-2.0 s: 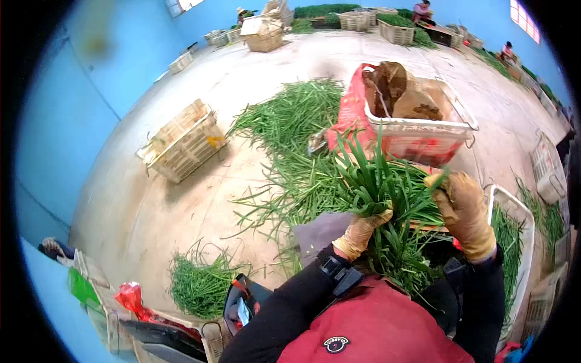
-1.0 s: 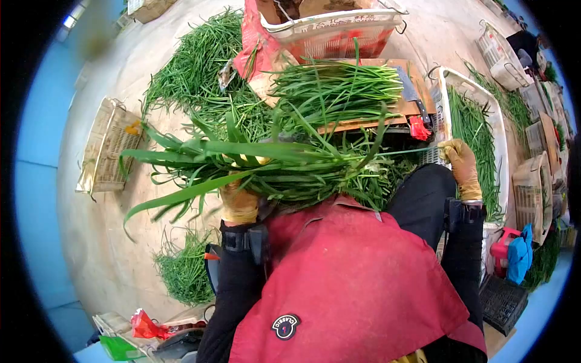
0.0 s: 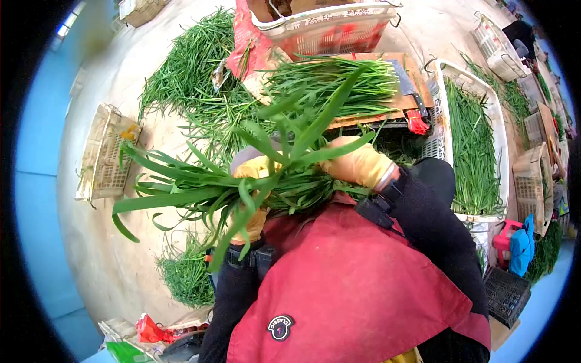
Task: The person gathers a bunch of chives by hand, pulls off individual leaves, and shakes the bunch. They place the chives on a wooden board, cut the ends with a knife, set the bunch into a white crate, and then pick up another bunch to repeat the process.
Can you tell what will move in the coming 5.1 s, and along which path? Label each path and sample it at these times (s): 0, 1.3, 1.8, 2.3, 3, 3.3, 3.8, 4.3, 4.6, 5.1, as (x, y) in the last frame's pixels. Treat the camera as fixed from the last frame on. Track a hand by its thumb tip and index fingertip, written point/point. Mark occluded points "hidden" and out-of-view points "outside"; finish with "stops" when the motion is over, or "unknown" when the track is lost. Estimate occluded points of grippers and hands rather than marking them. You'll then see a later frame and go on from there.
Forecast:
bunch of chives: (252, 181) (219, 181) (196, 191) (232, 183) (215, 193) (208, 203) (230, 214) (221, 183) (214, 173) (245, 135)
left hand: (262, 185)/(263, 167) (214, 178)/(216, 165) (205, 188)/(211, 175) (207, 189)/(217, 176) (208, 205)/(225, 168) (218, 210)/(227, 207) (251, 227)/(254, 228) (220, 177)/(228, 163) (234, 172)/(225, 147) (299, 162)/(296, 105)
right hand: (325, 162)/(324, 159) (383, 45)/(376, 24) (123, 257)/(97, 226) (294, 142)/(292, 115) (261, 214)/(236, 181) (273, 226)/(250, 202) (297, 157)/(293, 144) (281, 162)/(272, 157) (271, 222)/(243, 177) (304, 191)/(277, 170)

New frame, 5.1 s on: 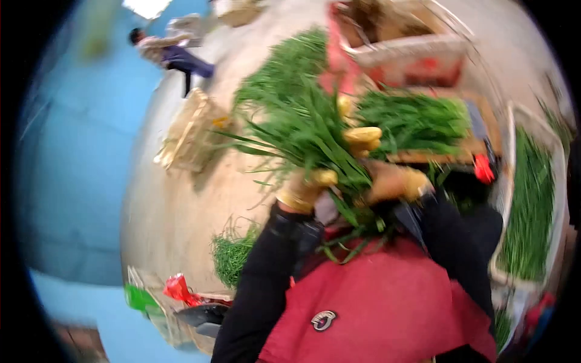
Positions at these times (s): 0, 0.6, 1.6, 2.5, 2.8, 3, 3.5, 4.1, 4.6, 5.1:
bunch of chives: (318, 150) (381, 170) (318, 186) (316, 175) (322, 171) (321, 178) (321, 180) (327, 196) stops
few loose chive stalks: hidden hidden (453, 169) (396, 156) (391, 141) (407, 131) (420, 147) hidden hidden hidden
left hand: (346, 176)/(357, 134) (293, 105)/(307, 103) (251, 182)/(262, 175) (312, 155)/(325, 132) (327, 166)/(339, 154) (321, 164)/(329, 155) (322, 171)/(328, 160) (272, 174)/(279, 167) (268, 185)/(276, 177) (263, 193)/(270, 187)
right hand: (356, 205)/(339, 184) (430, 215)/(400, 190) (461, 181)/(457, 186) (410, 176)/(393, 162) (411, 149)/(397, 138) (438, 133)/(428, 121) (445, 175)/(442, 140) (461, 117)/(459, 108) (392, 208)/(381, 188) (434, 210)/(432, 203)

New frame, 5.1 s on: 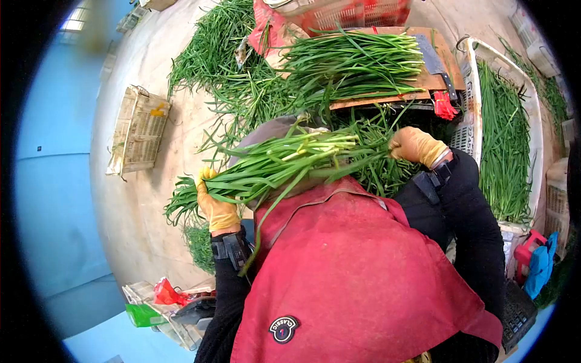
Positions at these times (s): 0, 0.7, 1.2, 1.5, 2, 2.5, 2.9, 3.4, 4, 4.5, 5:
left hand: (197, 179)/(202, 170) (198, 183)/(202, 173) (202, 185)/(209, 174) (209, 185)/(216, 176) (211, 187)/(219, 176) (210, 186)/(219, 176) (211, 186)/(217, 176) (209, 188)/(214, 178) (207, 189)/(214, 178) (207, 187)/(214, 181) (204, 185)/(210, 180)
right hand: (390, 158)/(387, 150) (352, 146)/(362, 145) (329, 166)/(322, 137) (343, 153)/(345, 157) (345, 153)/(334, 134) (335, 144)/(328, 143) (341, 170)/(335, 152) (378, 156)/(383, 154) (316, 156)/(317, 152) (335, 162)/(331, 155) (329, 146)/(330, 150)

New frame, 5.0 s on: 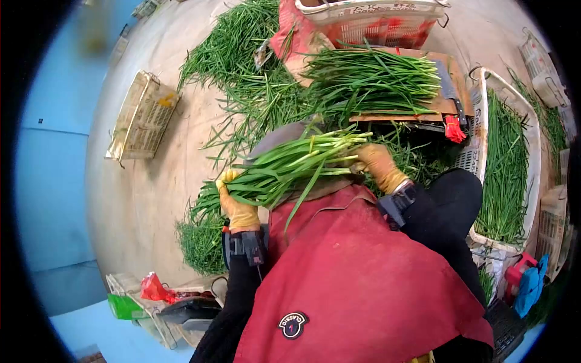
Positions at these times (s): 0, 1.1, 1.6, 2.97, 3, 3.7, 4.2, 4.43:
bunch of chives: (283, 168) (266, 177) (270, 172) (263, 179) (263, 179) (274, 177) stops
left hand: (217, 180)/(224, 175) (198, 185)/(205, 175) (200, 182)/(207, 173) (193, 190)/(206, 177) (194, 190)/(206, 178) (199, 185)/(210, 177) stops
right hand: (353, 155)/(352, 159) (343, 150)/(342, 144) (399, 154)/(399, 151) (322, 170)/(306, 162) (325, 170)/(308, 162) (354, 168)/(344, 156) (354, 167)/(351, 164) (355, 171)/(352, 166)

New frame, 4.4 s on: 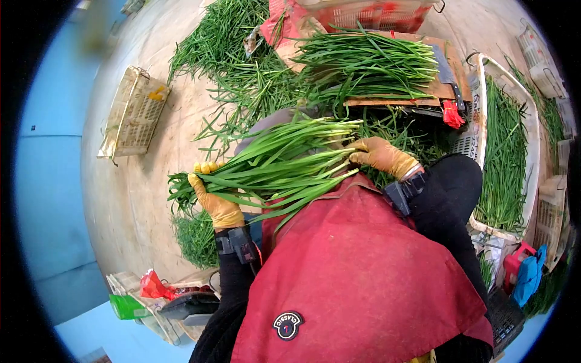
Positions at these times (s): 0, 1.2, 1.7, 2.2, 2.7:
bunch of chives: (268, 163) (267, 164) (269, 169) (272, 171) (291, 159)
left hand: (188, 177)/(198, 167) (193, 177)/(204, 172) (202, 202)/(218, 181) (182, 222)/(182, 218) (284, 160)/(271, 123)
right hand: (351, 157)/(347, 152) (338, 155)/(321, 144) (353, 182)/(360, 180) (332, 165)/(330, 159) (324, 146)/(316, 128)

